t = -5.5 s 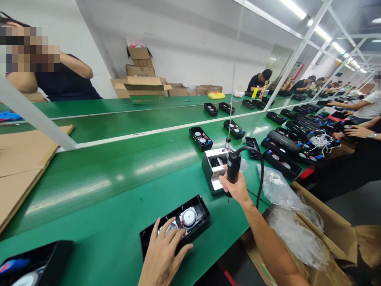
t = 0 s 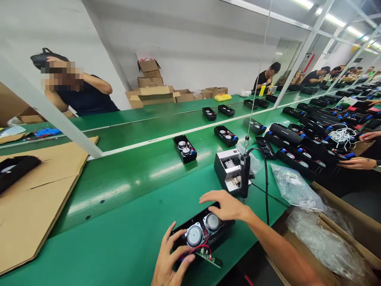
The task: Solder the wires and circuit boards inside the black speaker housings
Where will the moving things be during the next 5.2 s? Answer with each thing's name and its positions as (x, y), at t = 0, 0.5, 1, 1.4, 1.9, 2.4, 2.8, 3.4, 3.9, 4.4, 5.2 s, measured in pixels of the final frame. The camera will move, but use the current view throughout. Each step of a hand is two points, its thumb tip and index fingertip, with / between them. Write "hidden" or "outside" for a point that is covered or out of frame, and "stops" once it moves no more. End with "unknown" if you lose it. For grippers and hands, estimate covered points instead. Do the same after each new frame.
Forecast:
black speaker housing: (201, 232) (203, 230) (202, 229) (203, 229) (205, 230) (199, 220) stops
green circuit board: (209, 258) (203, 249) (197, 246) hidden hidden hidden hidden hidden hidden hidden hidden
left hand: (188, 251)/(191, 251) (185, 249)/(192, 250) (187, 251)/(193, 239) (196, 255)/(198, 246) (202, 256)/(202, 244) (197, 236)/(188, 237) (197, 236)/(187, 238) (197, 235)/(187, 238) (195, 236)/(185, 238) (195, 235)/(188, 237) (197, 237)/(191, 239)
right hand: (211, 208)/(199, 204) (205, 255)/(207, 251) (208, 239)/(195, 245) (212, 246)/(205, 250) (213, 255)/(206, 255) (198, 236)/(194, 226) (197, 232)/(189, 225) (197, 233)/(191, 228) (197, 236)/(191, 228) (198, 235)/(191, 226) (199, 238)/(194, 230)

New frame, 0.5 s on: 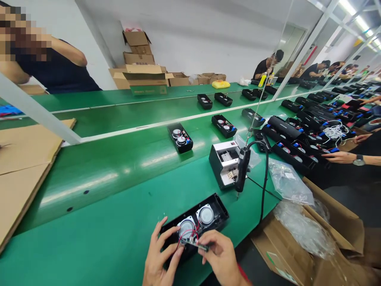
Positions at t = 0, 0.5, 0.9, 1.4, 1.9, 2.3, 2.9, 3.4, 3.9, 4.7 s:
black speaker housing: (195, 225) (194, 224) (196, 224) (198, 224) (192, 215) (193, 215) stops
left hand: (176, 246)/(183, 246) (178, 248)/(185, 235) (187, 250)/(189, 241) (194, 250)/(194, 239) (189, 231)/(180, 232) (189, 232)/(178, 234) (189, 231)/(178, 233) (187, 232)/(176, 234) (187, 232)/(179, 233) (189, 233)/(182, 234)
right hand: (197, 252)/(199, 246) (200, 235)/(187, 241) (204, 241)/(197, 245) (205, 249)/(198, 249) (190, 232)/(186, 221) (189, 227)/(181, 220) (189, 229)/(182, 223) (189, 232)/(183, 223) (190, 231)/(183, 220) (191, 234)/(186, 225)

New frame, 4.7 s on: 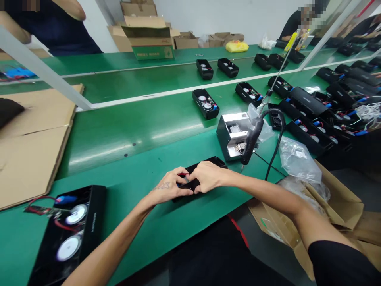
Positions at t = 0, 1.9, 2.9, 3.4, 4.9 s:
black electric screwdriver: (251, 141) hidden hidden (285, 141) (243, 166)
black speaker housing: (198, 178) (201, 176) (201, 177) (195, 183) (193, 183)
left hand: (193, 193)/(187, 193) (201, 191)/(200, 190) (196, 188)/(203, 182) (188, 196)/(189, 197) (204, 189)/(201, 190)

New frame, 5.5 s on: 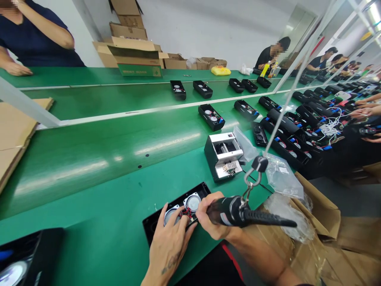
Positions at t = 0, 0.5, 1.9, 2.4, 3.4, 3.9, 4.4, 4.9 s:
black electric screwdriver: (225, 211) (228, 206) (240, 164) stops
black speaker housing: (180, 213) (177, 215) (176, 219) (176, 217) (178, 216) (170, 130) (175, 128) (175, 128)
left hand: (193, 221)/(191, 219) (191, 222)/(190, 217) (172, 230)/(171, 229) (175, 226)/(170, 229) (137, 239)/(150, 233) (179, 146)/(173, 147) (145, 172)/(136, 164) outside
right hand: (195, 213)/(202, 203) (199, 212)/(206, 201) (196, 218)/(192, 220) (192, 219)/(191, 219) (198, 214)/(195, 214) (207, 201)/(203, 197) (207, 199)/(205, 200) (209, 207)/(208, 202)

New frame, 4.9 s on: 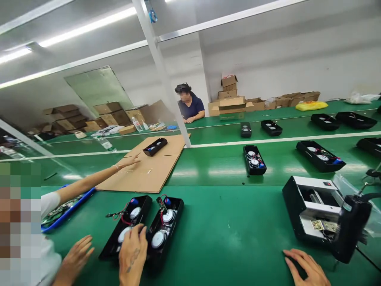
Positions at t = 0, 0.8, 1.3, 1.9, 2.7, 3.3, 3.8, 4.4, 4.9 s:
black speaker housing: (164, 229) (235, 242) (251, 250) (250, 246) (254, 246) (254, 237) (251, 229) (251, 230) (248, 227)
green circuit board: (162, 207) (162, 207) (162, 207) (242, 258) hidden hidden hidden hidden hidden
left hand: (147, 228)/(146, 225) (214, 231)/(213, 225) (229, 229)/(231, 224) (228, 226)/(230, 226) (241, 264)/(243, 253) (244, 257)/(246, 251) (244, 244)/(239, 237) (244, 240)/(236, 234) (244, 234)/(237, 230)
right hand: (287, 259)/(284, 253) (243, 249)/(237, 214) (259, 231)/(242, 223) (244, 251)/(240, 247) (260, 265)/(254, 265) (257, 260)/(249, 253) (247, 241)/(242, 228) (248, 240)/(244, 229) (247, 237)/(247, 228)

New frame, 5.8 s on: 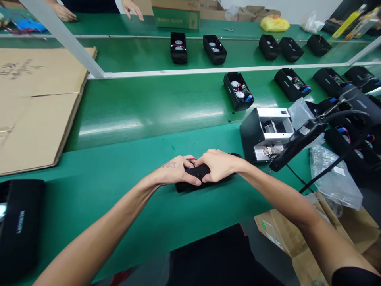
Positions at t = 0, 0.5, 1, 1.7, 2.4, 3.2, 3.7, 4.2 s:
black speaker housing: (206, 173) (206, 173) (204, 171) (204, 171) (210, 190) (212, 193) (213, 190) (213, 188)
left hand: (199, 184)/(189, 181) (201, 183)/(190, 182) (200, 176)/(197, 177) (200, 174)/(192, 175) (202, 205)/(200, 204) (197, 195)/(199, 189) (199, 194)/(200, 187) (200, 192)/(203, 182)
right hand: (204, 181)/(203, 175) (206, 179)/(202, 176) (204, 170)/(205, 171) (200, 168)/(201, 171) (215, 202)/(214, 204) (205, 194)/(198, 188) (206, 192)/(204, 189) (204, 190)/(204, 185)

